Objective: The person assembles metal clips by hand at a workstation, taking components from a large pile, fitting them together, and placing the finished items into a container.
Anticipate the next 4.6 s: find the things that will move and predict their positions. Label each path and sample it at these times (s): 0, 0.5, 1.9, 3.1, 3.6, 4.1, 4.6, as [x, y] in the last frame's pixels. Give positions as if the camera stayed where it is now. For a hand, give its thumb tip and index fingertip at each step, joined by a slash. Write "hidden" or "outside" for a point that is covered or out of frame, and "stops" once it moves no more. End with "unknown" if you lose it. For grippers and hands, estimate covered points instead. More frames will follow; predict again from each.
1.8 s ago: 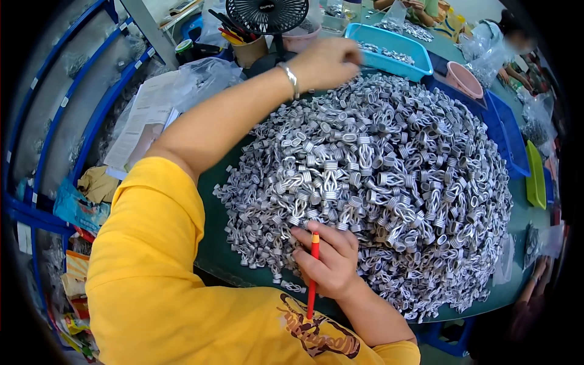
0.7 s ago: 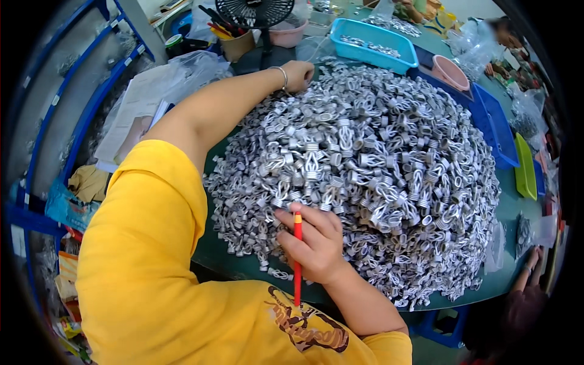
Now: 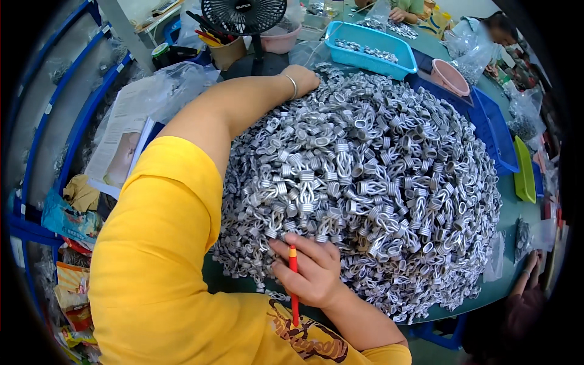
red pencil: [294, 286] [295, 285] [291, 286] [297, 275] [375, 333] [332, 311] [365, 345]
left hand: [306, 85]/[308, 85] [352, 57]/[352, 60] [335, 82]/[341, 80] [320, 166]/[349, 145] [238, 291]/[243, 289] [253, 337]/[258, 337] unknown
right hand: [282, 263]/[278, 266] [281, 262]/[278, 266] [280, 261]/[276, 263] [289, 250]/[284, 250] [372, 301]/[373, 302] [341, 293]/[342, 293] [381, 320]/[381, 325]

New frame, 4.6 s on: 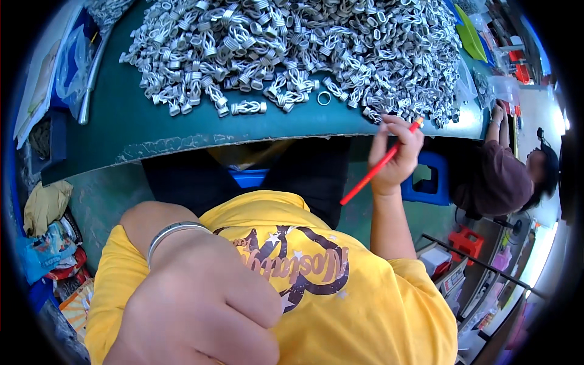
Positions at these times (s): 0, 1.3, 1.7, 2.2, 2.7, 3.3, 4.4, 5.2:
red pencil: [381, 162] [329, 123] [319, 129] [336, 124] [290, 141] [296, 145] [313, 173] [317, 181]
silver knot-shaped metal clip: [248, 108] [248, 108] [248, 108] [248, 108] [248, 108] [248, 112] [257, 151] [261, 154]
right hand: [383, 125]/[388, 125] [319, 85]/[325, 83] [311, 103]/[312, 96] [316, 83]/[334, 84] [277, 111]/[277, 105] [271, 119]/[284, 118] [274, 153]/[301, 139] [276, 160]/[313, 140]

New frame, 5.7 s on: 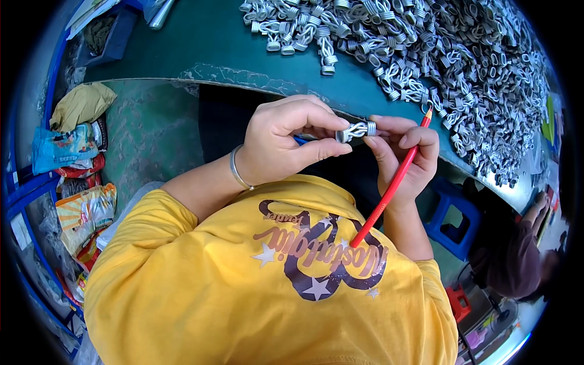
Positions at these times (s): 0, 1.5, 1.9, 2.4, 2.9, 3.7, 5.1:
red pencil: [395, 181] [421, 185] [389, 177] [396, 185] [405, 126] [409, 178] [401, 118]
silver knot-shaped metal clip: hidden [373, 126] [364, 134] [365, 137] hidden hidden hidden
silver knot-shaped metal clip: hidden [415, 97] [415, 97] [415, 97] [411, 101] [368, 128] hidden
left hand: [337, 148]/[341, 124] [352, 134]/[358, 111] [349, 140]/[358, 118] [343, 141]/[349, 122] [321, 140]/[325, 125] [350, 136]/[355, 116] [333, 147]/[336, 136]
right hand: [370, 138]/[401, 140] [402, 122]/[417, 133] [375, 141]/[401, 144] [374, 152]/[412, 159] [399, 105]/[419, 108] [391, 126]/[407, 132] [400, 96]/[408, 97]

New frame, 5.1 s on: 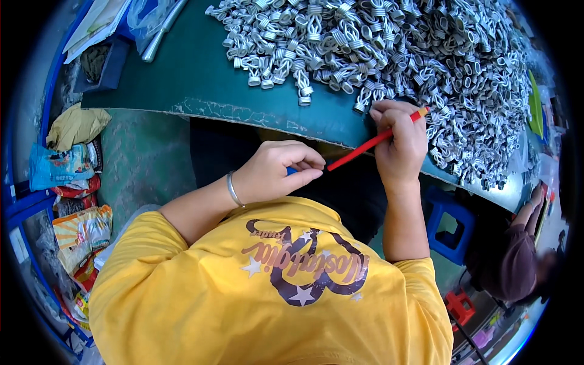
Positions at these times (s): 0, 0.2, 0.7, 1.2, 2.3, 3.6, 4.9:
red pencil: [378, 139] [376, 139] [386, 172] [379, 193] [367, 132] [379, 201] [381, 183]
silver knot-shaped metal clip: [364, 99] [364, 99] [364, 113] [349, 138] hidden hidden hidden
silver knot-shaped metal clip: hidden hidden hidden [364, 100] [364, 100] [329, 156] hidden
silver knot-shaped metal clip: hidden hidden hidden [391, 104] [391, 104] [391, 104] [340, 137]
left hand: [315, 171]/[318, 160] [322, 155]/[324, 153] [331, 134]/[333, 99] [330, 141]/[334, 123] [305, 172]/[307, 149] [309, 164]/[315, 147] [329, 146]/[338, 123]
right hand: [376, 117]/[383, 118] [377, 117]/[383, 116] [389, 117]/[401, 123] [370, 139]/[385, 142] [360, 113]/[380, 114] [371, 157]/[400, 162] [367, 139]/[389, 144]

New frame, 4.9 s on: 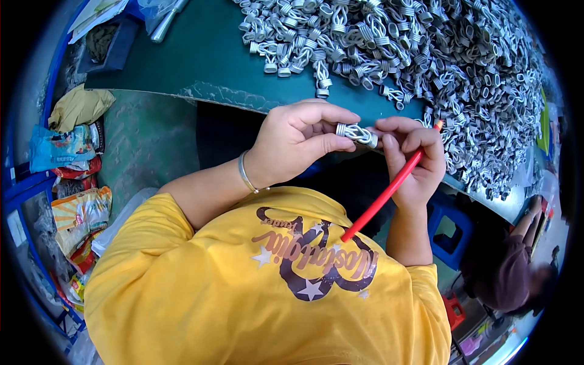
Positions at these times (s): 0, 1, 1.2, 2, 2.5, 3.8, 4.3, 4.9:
red pencil: [394, 184] [393, 203] [406, 143] [404, 137] [383, 190] [372, 164] [368, 169] [373, 183]
silver knot-shaped metal clip: [357, 134] [336, 176] [317, 144] hidden hidden hidden hidden hidden
silver knot-shaped metal clip: [393, 94] [393, 94] [393, 94] [398, 94] [356, 146] hidden hidden hidden
silver knot-shaped metal clip: hidden hidden hidden hidden hidden [349, 100] [352, 131] [335, 145]
left hand: [344, 142]/[355, 119] [319, 170]/[326, 157] [304, 161]/[310, 143] [321, 167]/[329, 157] [338, 153]/[346, 133] [305, 150]/[313, 129] [331, 143]/[340, 118] [308, 147]/[311, 131]
right hand: [383, 139]/[405, 146] [381, 160]/[408, 171] [404, 117]/[421, 127] [410, 111]/[413, 112] [377, 144]/[396, 143] [364, 110]/[383, 116] [360, 139]/[385, 142] [363, 139]/[390, 148]

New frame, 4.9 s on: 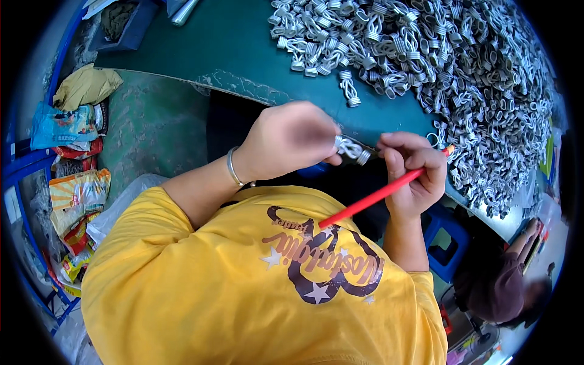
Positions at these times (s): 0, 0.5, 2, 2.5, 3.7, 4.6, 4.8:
red pencil: [386, 191] [371, 146] [394, 175] [386, 179] [391, 185] [392, 169] [393, 166]
silver knot-shaped metal clip: [349, 89] [362, 93] hidden hidden hidden hidden hidden
silver knot-shaped metal clip: hidden hidden [356, 100] [363, 136] hidden hidden hidden
left hand: [325, 149]/[330, 134] [315, 157]/[326, 141] [339, 98]/[343, 86] [352, 148]/[366, 117] [344, 133]/[353, 126] [355, 129]/[362, 109] [355, 129]/[361, 112]
right hand: [381, 147]/[406, 159] [369, 112]/[385, 122] [393, 138]/[411, 151] [383, 140]/[402, 145] [387, 145]/[408, 155] [392, 130]/[410, 133] [387, 137]/[416, 139]

